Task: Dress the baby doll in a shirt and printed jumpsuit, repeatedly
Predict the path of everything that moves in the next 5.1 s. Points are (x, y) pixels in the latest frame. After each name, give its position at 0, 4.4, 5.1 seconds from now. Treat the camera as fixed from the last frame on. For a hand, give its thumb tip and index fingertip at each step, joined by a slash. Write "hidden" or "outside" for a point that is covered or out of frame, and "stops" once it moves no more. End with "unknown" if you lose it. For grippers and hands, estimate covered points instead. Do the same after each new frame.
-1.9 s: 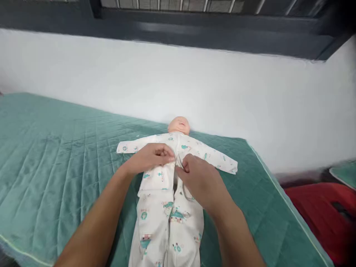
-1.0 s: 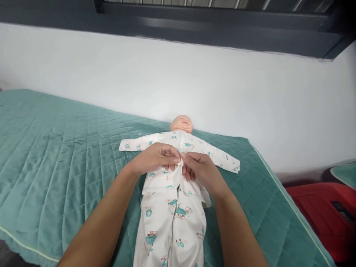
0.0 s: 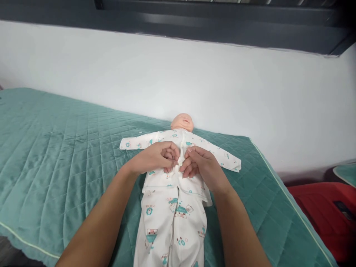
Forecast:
left hand: (174, 164)/(178, 159) (176, 135)/(182, 131) (182, 133)/(188, 130)
right hand: (188, 146)/(187, 158) (232, 145)/(230, 144) (188, 138)/(187, 131)

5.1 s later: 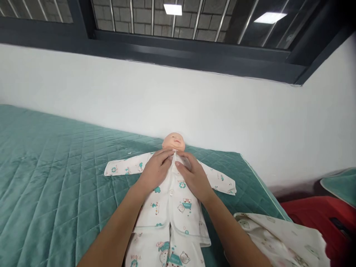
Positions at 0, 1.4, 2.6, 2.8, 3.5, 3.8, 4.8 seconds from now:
left hand: (171, 156)/(178, 151) (171, 156)/(177, 153) (171, 157)/(179, 154) (175, 154)/(178, 156) (175, 152)/(173, 158) (175, 161)/(174, 168) (175, 172)/(172, 173)
right hand: (177, 162)/(176, 154) (178, 161)/(173, 153) (179, 161)/(173, 157) (179, 161)/(181, 158) (180, 162)/(177, 151) (179, 165)/(174, 159) (180, 185)/(177, 174)

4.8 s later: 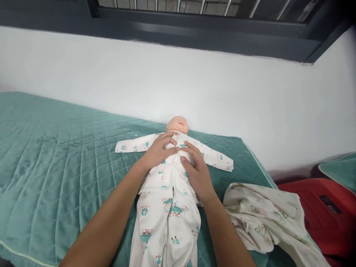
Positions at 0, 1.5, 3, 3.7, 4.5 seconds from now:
white printed baby shirt: (174, 163) (174, 163) (151, 150) (141, 154) (143, 154)
left hand: (179, 147)/(176, 149) (177, 165)/(174, 163) (155, 140)/(153, 135) (139, 139)/(138, 134) (140, 138)/(139, 135)
right hand: (183, 157)/(181, 149) (180, 165)/(176, 160) (198, 157)/(195, 147) (199, 155)/(195, 143) (201, 140)/(199, 142)

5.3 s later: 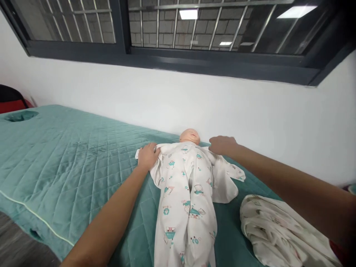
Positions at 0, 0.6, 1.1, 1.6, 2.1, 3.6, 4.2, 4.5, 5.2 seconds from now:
white printed baby shirt: (159, 163) (157, 167) (159, 169) (165, 171) (162, 172) (220, 182) (217, 180) (217, 181) (213, 181)
baby doll: (189, 151) (189, 151) (189, 151) (198, 147) (190, 150) (189, 153) (183, 150) (181, 150) (178, 146)
left hand: (158, 148)/(157, 146) (158, 146)/(156, 143) (154, 149)/(158, 141) (152, 152)/(155, 143) (158, 155)/(161, 146) (216, 165)/(213, 161) (211, 163)/(212, 158) (212, 165)/(213, 159) (209, 155)/(211, 151)

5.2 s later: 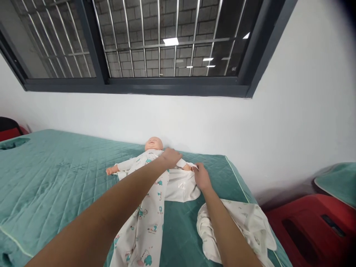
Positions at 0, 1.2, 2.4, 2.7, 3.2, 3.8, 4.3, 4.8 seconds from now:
white printed baby pants: (145, 219) (145, 219) (138, 200) (135, 207) (136, 212) (135, 221) (134, 225) (136, 219)
left hand: (176, 162)/(179, 158) (142, 172)/(143, 163) (147, 161)/(147, 158) (144, 161)/(145, 162) (142, 162)/(141, 168) (136, 184)/(132, 185) (136, 183)/(134, 183) (137, 176)/(134, 184)
right hand: (195, 167)/(194, 165) (194, 165)/(192, 163) (153, 161)/(157, 160) (154, 161)/(156, 162) (156, 163)/(160, 171) (159, 168)/(163, 178) (153, 192)/(155, 197) (153, 190)/(157, 187)

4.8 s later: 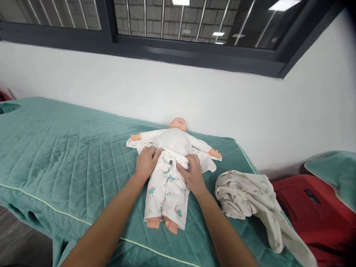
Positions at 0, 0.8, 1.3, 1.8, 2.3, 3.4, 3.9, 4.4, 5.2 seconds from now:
white printed baby pants: (168, 188) (166, 198) (169, 176) (168, 180) (165, 193) hidden hidden hidden hidden
left hand: (161, 150)/(157, 158) (162, 175)/(158, 170) (165, 154)/(161, 155) (162, 179)/(157, 174) (161, 203)/(160, 180) unknown
right hand: (179, 164)/(183, 162) (176, 185)/(180, 190) (176, 170)/(179, 164) (177, 173)/(177, 172) (167, 215)/(174, 195) unknown

